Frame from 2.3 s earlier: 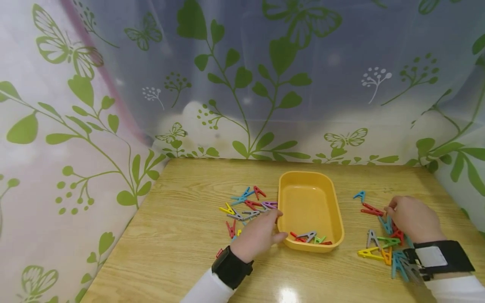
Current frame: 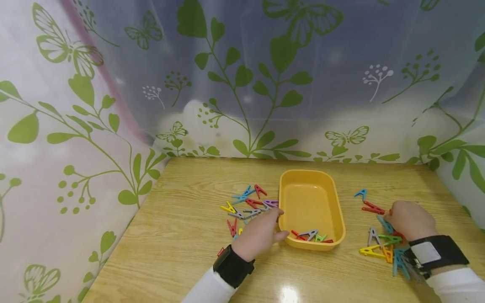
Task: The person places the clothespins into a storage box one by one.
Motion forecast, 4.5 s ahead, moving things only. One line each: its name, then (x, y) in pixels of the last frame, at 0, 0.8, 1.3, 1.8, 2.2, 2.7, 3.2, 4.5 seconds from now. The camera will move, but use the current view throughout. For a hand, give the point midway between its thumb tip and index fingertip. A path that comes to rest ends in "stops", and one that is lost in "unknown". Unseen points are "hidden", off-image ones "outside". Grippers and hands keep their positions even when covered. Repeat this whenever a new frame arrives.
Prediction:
teal clothespin: (385, 224) (356, 207) (321, 221) (319, 232) (317, 232) (326, 235) stops
right hand: (383, 219) (351, 201) (319, 219) (316, 228) (316, 229) (329, 214) (352, 215) (368, 244)

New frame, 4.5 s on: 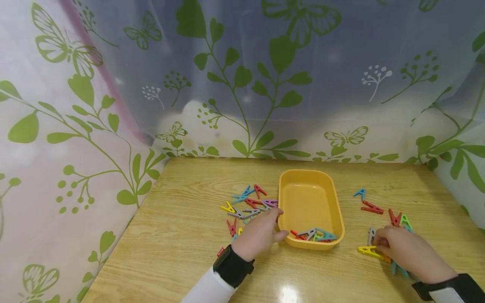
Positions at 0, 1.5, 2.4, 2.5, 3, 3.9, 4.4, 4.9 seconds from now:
yellow clothespin: (369, 251) (327, 223) (310, 234) (310, 234) (313, 236) stops
right hand: (367, 244) (330, 219) (313, 226) (312, 227) (314, 223) (369, 228) (370, 238) (369, 240)

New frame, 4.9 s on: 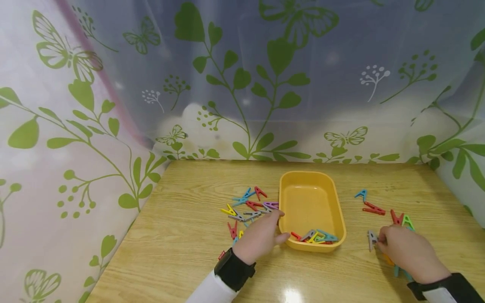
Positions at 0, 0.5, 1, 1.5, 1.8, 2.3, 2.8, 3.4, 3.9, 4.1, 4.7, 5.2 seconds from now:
gray clothespin: (372, 240) (370, 240) (359, 220) (333, 217) (322, 221) (315, 231) (314, 231) (303, 222) stops
red clothespin: (374, 209) (374, 209) (374, 209) (374, 209) (374, 209) (374, 209) (374, 209) (374, 209) (369, 208) stops
right hand: (371, 241) (371, 238) (362, 220) (337, 217) (326, 219) (318, 226) (318, 227) (317, 222) (342, 198) (353, 197) (356, 206) (359, 207)

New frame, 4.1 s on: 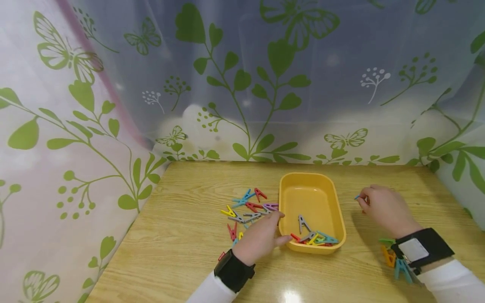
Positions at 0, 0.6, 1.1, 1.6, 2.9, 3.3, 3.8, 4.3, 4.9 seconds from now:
red clothespin: (368, 210) (364, 210) (365, 210) (366, 210) (331, 208) (324, 222) (322, 227) (320, 231) (323, 230)
right hand: (353, 199) (356, 207) (359, 208) (360, 210) (326, 207) (319, 222) (318, 231) (316, 232) (321, 222)

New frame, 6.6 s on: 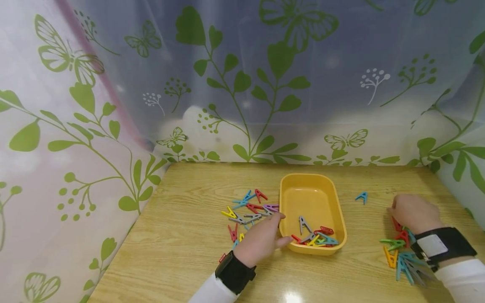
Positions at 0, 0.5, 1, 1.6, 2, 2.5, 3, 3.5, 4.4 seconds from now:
red clothespin: (397, 225) (397, 225) (397, 225) (375, 200) (353, 202) (330, 215) (321, 227) (320, 232) (329, 238)
right hand: (387, 211) (389, 216) (389, 215) (371, 204) (350, 204) (327, 218) (320, 230) (320, 234) (353, 216)

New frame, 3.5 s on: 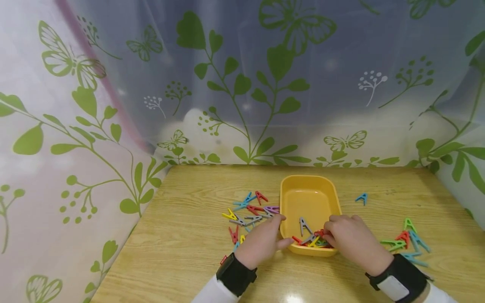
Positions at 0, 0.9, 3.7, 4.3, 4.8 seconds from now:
red clothespin: (320, 233) (330, 239) stops
light blue clothespin: (418, 242) hidden (423, 227) (352, 207) (317, 222)
right hand: (321, 235) (353, 217) (422, 226) (352, 208) (320, 221)

